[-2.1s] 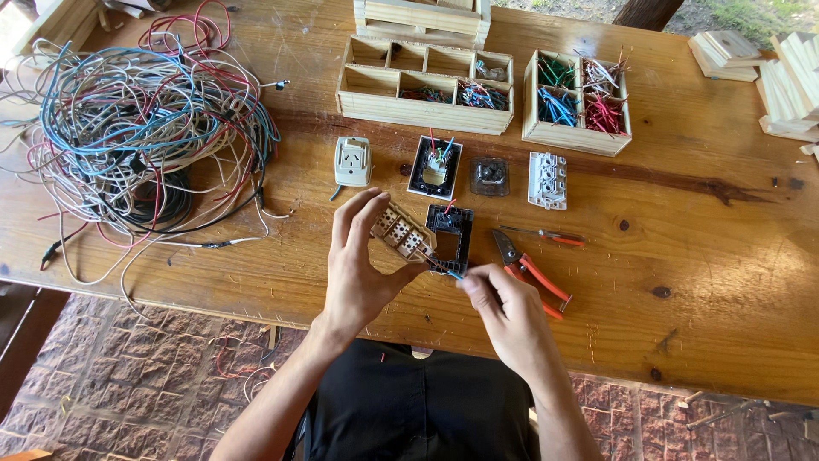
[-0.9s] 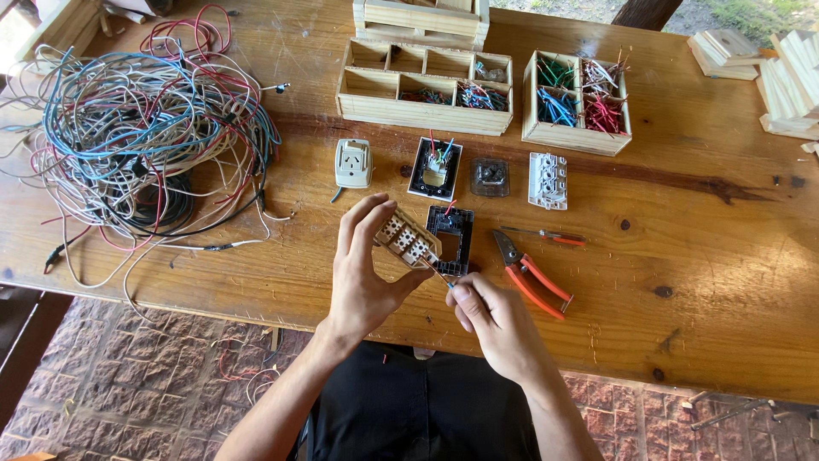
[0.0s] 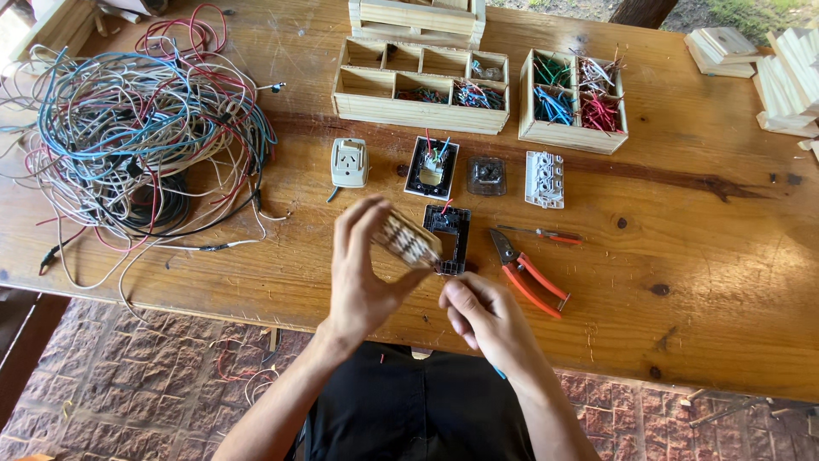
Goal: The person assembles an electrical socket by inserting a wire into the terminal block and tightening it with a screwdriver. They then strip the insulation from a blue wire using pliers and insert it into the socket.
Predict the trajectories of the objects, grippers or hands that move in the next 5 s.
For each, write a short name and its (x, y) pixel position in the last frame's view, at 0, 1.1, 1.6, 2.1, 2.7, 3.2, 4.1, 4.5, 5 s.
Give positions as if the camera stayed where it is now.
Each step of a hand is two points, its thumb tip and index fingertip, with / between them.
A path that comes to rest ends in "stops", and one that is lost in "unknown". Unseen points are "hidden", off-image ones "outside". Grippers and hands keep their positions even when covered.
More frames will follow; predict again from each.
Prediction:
beige socket terminal block: (407, 239) (362, 238) stops
short blue wire with stripped end: (447, 279) (413, 308) (442, 285) (434, 290) (326, 279) (319, 271) (435, 280) (320, 259) (424, 279)
left hand: (430, 265)/(385, 205) (428, 273)/(427, 274) (438, 289)/(449, 284) (430, 286)/(433, 291) (419, 283)/(438, 281) (424, 280)/(425, 286) (418, 282)/(425, 281) (398, 279)/(410, 273) (406, 279)/(397, 287)
right hand: (448, 291)/(439, 316) (447, 288)/(449, 274) (457, 287)/(458, 284) (437, 302)/(442, 272) (447, 291)/(443, 292) (441, 296)/(447, 265) (452, 287)/(473, 304) (449, 281)/(468, 290) (455, 270)/(453, 265)

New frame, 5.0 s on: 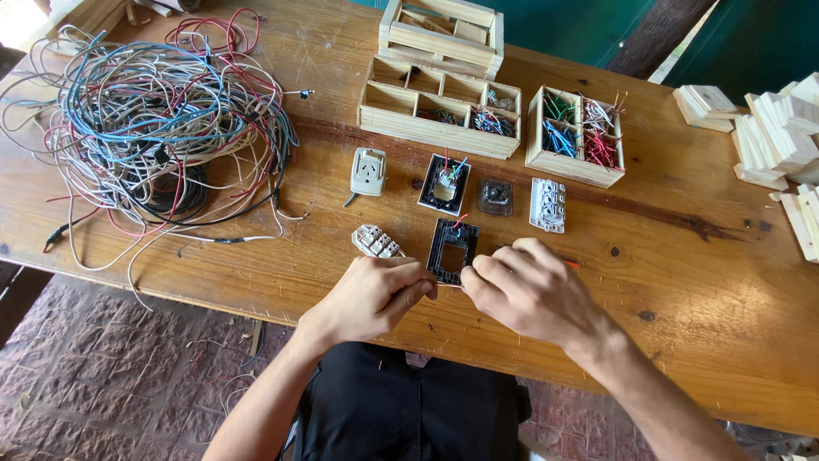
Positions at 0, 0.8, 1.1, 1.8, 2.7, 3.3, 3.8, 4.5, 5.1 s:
beige socket terminal block: (377, 243) (377, 243) (377, 243) (377, 243) (400, 244) (410, 248) (403, 254) (415, 266) (412, 261)
short blue wire with stripped end: (445, 286) (448, 284) (337, 274) (421, 267) (456, 277) (464, 282) stops
left hand: (432, 283)/(420, 291) (435, 285)/(437, 289) (423, 271)/(439, 262) (427, 261)/(444, 258) (424, 273)/(390, 205) (439, 282)/(406, 209) (437, 278)/(404, 226) (437, 290)/(418, 242) (443, 283)/(410, 234)
right hand: (474, 281)/(472, 276) (464, 298)/(491, 317) (467, 281)/(483, 305) (433, 283)/(419, 267) (467, 293)/(464, 273) (478, 296)/(474, 280) (470, 299)/(463, 287) (470, 294)/(474, 282) (465, 291)/(465, 293)

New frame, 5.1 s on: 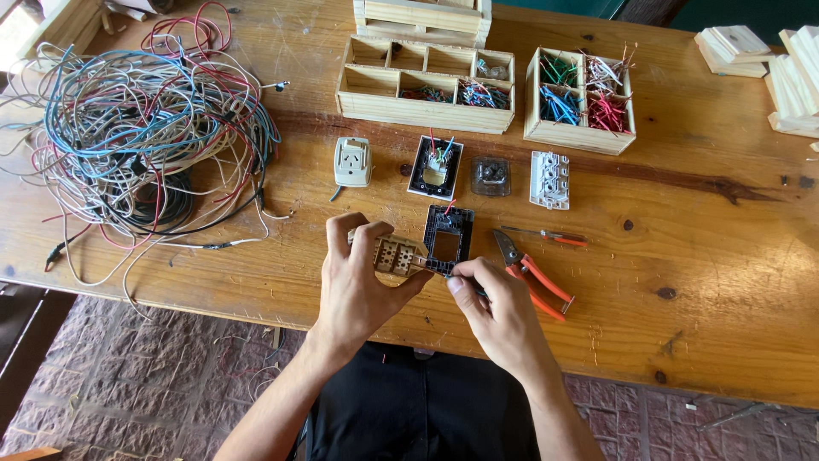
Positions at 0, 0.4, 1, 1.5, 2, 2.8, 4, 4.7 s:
beige socket terminal block: (395, 255) (399, 258) (405, 261) (409, 263) (415, 266) stops
left hand: (430, 275)/(388, 227) (429, 278)/(391, 227) (432, 279)/(397, 231) (439, 283)/(399, 236) (441, 298)/(412, 234) (443, 302)/(423, 247) (442, 293)/(424, 246) (444, 290)/(421, 243)
right hand: (452, 283)/(454, 284) (454, 279)/(446, 298) (455, 277)/(445, 296) (448, 279)/(442, 293) (454, 277)/(449, 274) (445, 296)/(444, 278) (447, 278)/(443, 273) (443, 275)/(439, 270)

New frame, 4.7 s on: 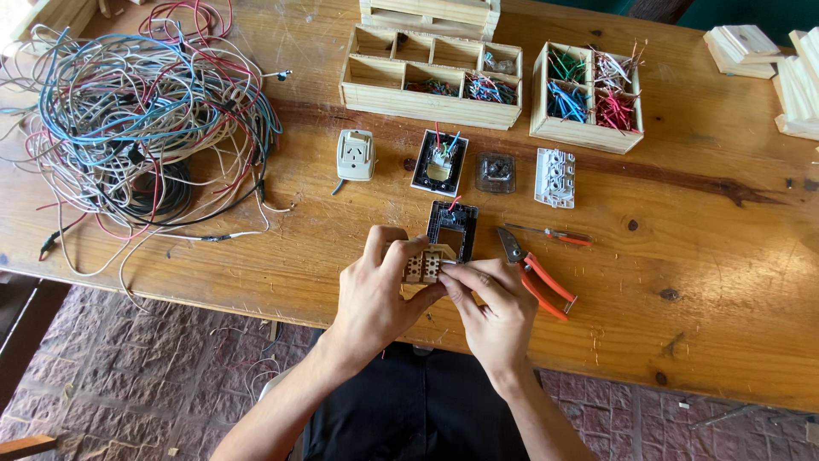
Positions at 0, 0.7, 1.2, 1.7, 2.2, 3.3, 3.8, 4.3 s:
beige socket terminal block: (424, 265) (437, 267) (420, 269) (364, 243) (374, 228) (359, 231) stops
short blue wire with stripped end: (448, 265) (457, 274) (452, 260) (500, 255) (486, 273) (466, 272) (457, 280) (446, 269)
left hand: (447, 288)/(424, 240) (431, 281)/(428, 244) (442, 294)/(430, 242) (387, 263)/(368, 229) (401, 240)/(375, 197) (453, 278)/(455, 262) (445, 277)/(444, 298) (434, 269)/(443, 297)
right hand: (445, 272)/(442, 268) (455, 279)/(455, 286) (459, 269)/(456, 262) (498, 257)/(493, 249) (493, 257)/(491, 244) (493, 255)/(501, 246) (495, 271)/(526, 250) (488, 267)/(506, 236)

